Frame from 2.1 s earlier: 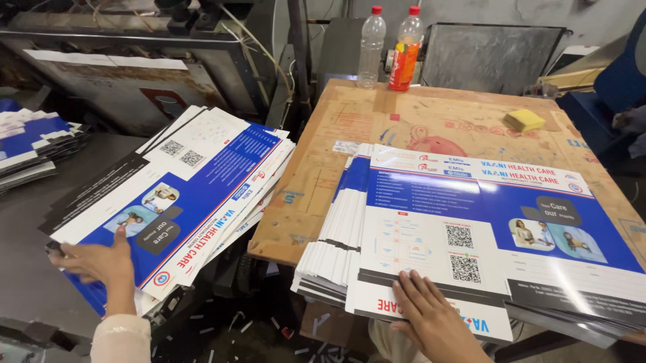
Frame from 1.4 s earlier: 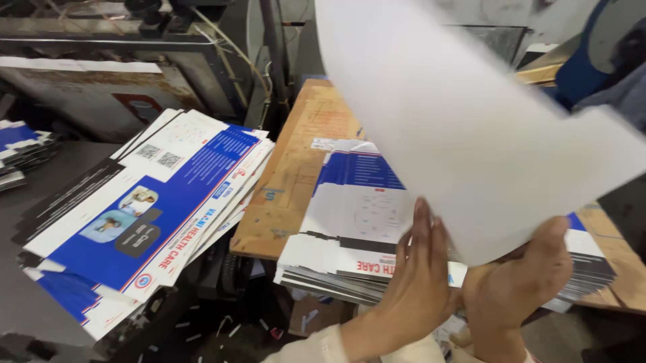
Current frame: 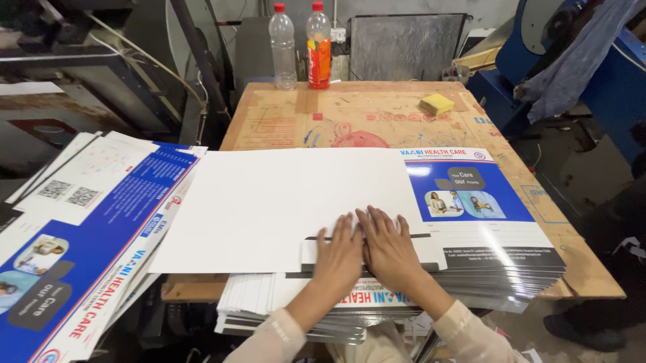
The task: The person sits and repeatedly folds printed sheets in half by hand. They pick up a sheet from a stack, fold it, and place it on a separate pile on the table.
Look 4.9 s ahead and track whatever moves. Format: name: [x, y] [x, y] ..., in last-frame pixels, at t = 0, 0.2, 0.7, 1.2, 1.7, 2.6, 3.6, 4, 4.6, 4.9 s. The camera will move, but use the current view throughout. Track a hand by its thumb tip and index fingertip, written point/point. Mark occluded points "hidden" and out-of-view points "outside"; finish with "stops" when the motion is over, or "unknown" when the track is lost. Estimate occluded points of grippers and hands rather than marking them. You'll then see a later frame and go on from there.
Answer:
printed blue and white folder sheet: [301, 209] [293, 215] [316, 192] [389, 192] [387, 183] [386, 190] [375, 191] [372, 191] [367, 192] [345, 197]
small white tape backing strip: hidden hidden hidden hidden hidden hidden hidden [341, 273] [503, 317] hidden
left hand: [355, 253]/[356, 226] [336, 254]/[330, 230] [308, 243]/[316, 216] [335, 299]/[335, 274] [325, 269]/[323, 252] [334, 280]/[346, 267] [336, 285]/[338, 281] [338, 286]/[344, 275] [339, 284]/[340, 275] [374, 303]/[377, 300]
right hand: [367, 247]/[363, 210] [394, 249]/[394, 212] [441, 259]/[435, 245] [355, 289]/[345, 280] [338, 274]/[333, 260] [359, 273]/[364, 270] [352, 282]/[346, 272] [346, 285]/[345, 277] [517, 316]/[528, 311] [448, 328]/[451, 313]

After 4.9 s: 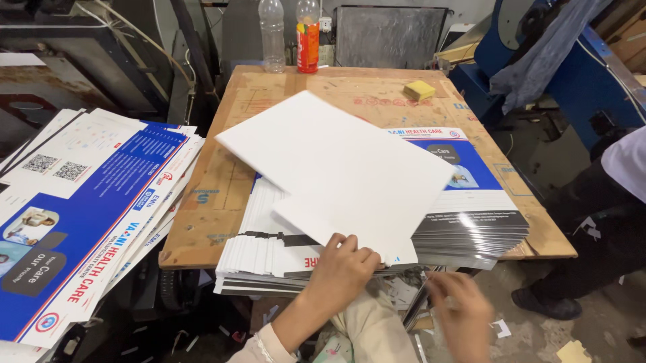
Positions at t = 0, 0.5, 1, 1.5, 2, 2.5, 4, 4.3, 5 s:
printed blue and white folder sheet: [338, 169] [310, 168] [294, 172] [287, 174] [289, 175] [286, 171] [303, 164] [320, 192] [342, 218]
left hand: [365, 266]/[368, 263] [357, 244]/[348, 226] [292, 211]/[283, 210] [309, 210]/[292, 197] [310, 211]/[294, 194] [303, 208]/[302, 187] [357, 227]/[343, 197] [343, 285]/[342, 236] [211, 215]/[123, 194]
right hand: [431, 288]/[433, 274] [391, 258]/[395, 254] [408, 227]/[411, 228] [408, 211]/[417, 217] [295, 268]/[314, 213] [340, 246]/[365, 198] [372, 223]/[388, 194] [391, 331]/[398, 257] [471, 259]/[457, 245]

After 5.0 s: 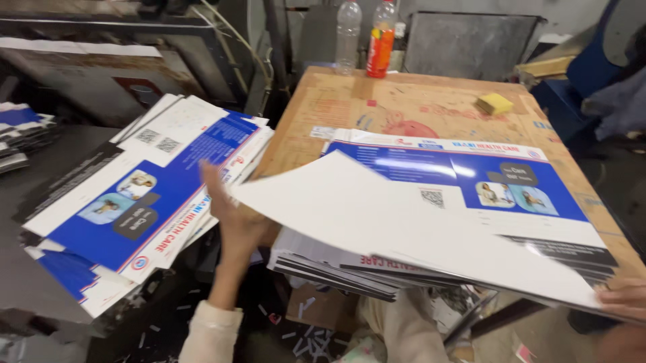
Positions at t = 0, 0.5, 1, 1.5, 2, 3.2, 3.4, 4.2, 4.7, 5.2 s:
printed blue and white folder sheet: [394, 222] [220, 140] [159, 184] [152, 174] stops
printed blue and white folder sheet: [459, 197] [459, 197] [451, 197] [516, 101] [395, 136] [369, 162] [377, 160] [493, 168] [478, 177] [479, 183]
left hand: [276, 197]/[213, 167] [103, 210]/[94, 201] [95, 225]/[53, 244] [362, 264]/[342, 193] [393, 220]/[410, 198] [405, 200]/[396, 179] [382, 194]/[373, 173] [390, 232]/[394, 203] [394, 227]/[393, 217] [382, 241]/[396, 203]
right hand: [531, 288]/[516, 270] [453, 193]/[444, 173] [388, 272]/[391, 240] [603, 206]/[580, 153] [466, 244]/[449, 238] [437, 205]/[445, 178] [482, 213]/[501, 192] [410, 227]/[400, 218] [399, 232]/[402, 224] [409, 236]/[411, 224]

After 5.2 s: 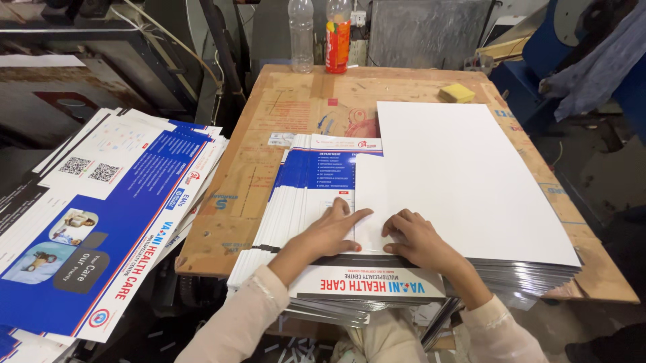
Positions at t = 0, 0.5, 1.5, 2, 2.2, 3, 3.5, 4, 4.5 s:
printed blue and white folder sheet: [454, 182] [425, 169] [416, 171] [418, 171] [416, 170] [416, 167] [421, 168] [429, 168] [418, 165]
left hand: [360, 254]/[370, 211] [365, 250]/[370, 245] [365, 248]/[369, 241] [360, 248]/[367, 244] stops
right hand: [387, 248]/[388, 234] [398, 244]/[397, 239] [376, 242]/[375, 240] [379, 243]/[377, 244] [377, 242]/[374, 242] [372, 248]/[374, 246] [375, 249]/[373, 245] [373, 248]/[371, 240] [373, 252]/[377, 242]

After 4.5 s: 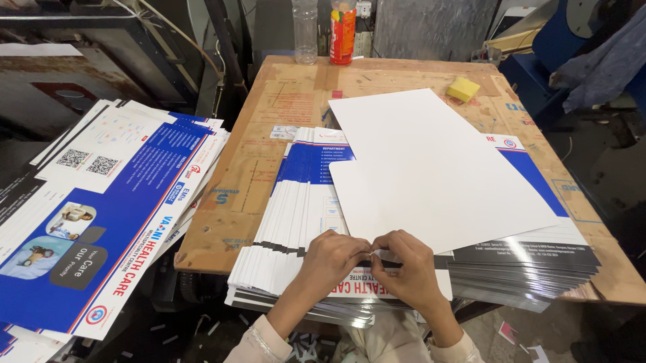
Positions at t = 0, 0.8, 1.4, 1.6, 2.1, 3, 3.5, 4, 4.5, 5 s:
printed blue and white folder sheet: [422, 168] [421, 169] [419, 169] [417, 166] [419, 169] [415, 169] [413, 168] [415, 170] [412, 173] [361, 183]
small white tape backing strip: hidden hidden hidden hidden hidden hidden hidden [372, 243] [554, 314] hidden
left hand: [367, 255]/[365, 251] [368, 255]/[367, 253] [367, 256]/[367, 252] [359, 242]/[362, 237] [355, 230]/[356, 224] [357, 234]/[357, 230] [357, 232]/[353, 231] [358, 232]/[355, 230] [361, 238]/[359, 235] [409, 297]/[403, 294]
right hand: [373, 257]/[377, 248] [376, 258]/[377, 252] [376, 260]/[377, 253] [393, 246]/[385, 233] [388, 255]/[387, 241] [385, 243]/[389, 238] [384, 256]/[381, 245] [384, 245]/[387, 240] [575, 336]/[592, 340] [448, 325]/[453, 313]

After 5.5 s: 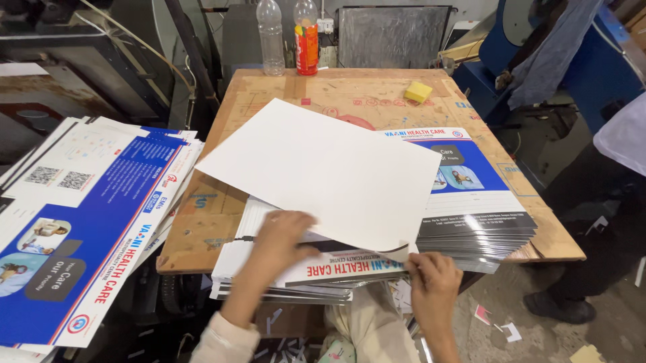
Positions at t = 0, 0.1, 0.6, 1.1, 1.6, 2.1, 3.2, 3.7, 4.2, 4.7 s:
printed blue and white folder sheet: [325, 173] [323, 177] [283, 197] [275, 195] [276, 198] [277, 198] [297, 195] [313, 199] [316, 215] [321, 212]
left hand: [323, 253]/[316, 224] [300, 235]/[301, 227] [307, 226]/[282, 215] [306, 233]/[296, 212] [307, 233]/[303, 213] [303, 235]/[300, 215] [376, 309]/[367, 256] [360, 317]/[368, 289] [349, 318]/[356, 305] [333, 328]/[332, 306]
right hand: [406, 264]/[410, 260] [412, 262]/[414, 256] [410, 252]/[413, 250] [402, 242]/[414, 246] [314, 295]/[335, 229] [327, 302]/[353, 236] [393, 322]/[405, 278] [377, 318]/[378, 314] [342, 319]/[358, 317] [343, 324]/[350, 316]

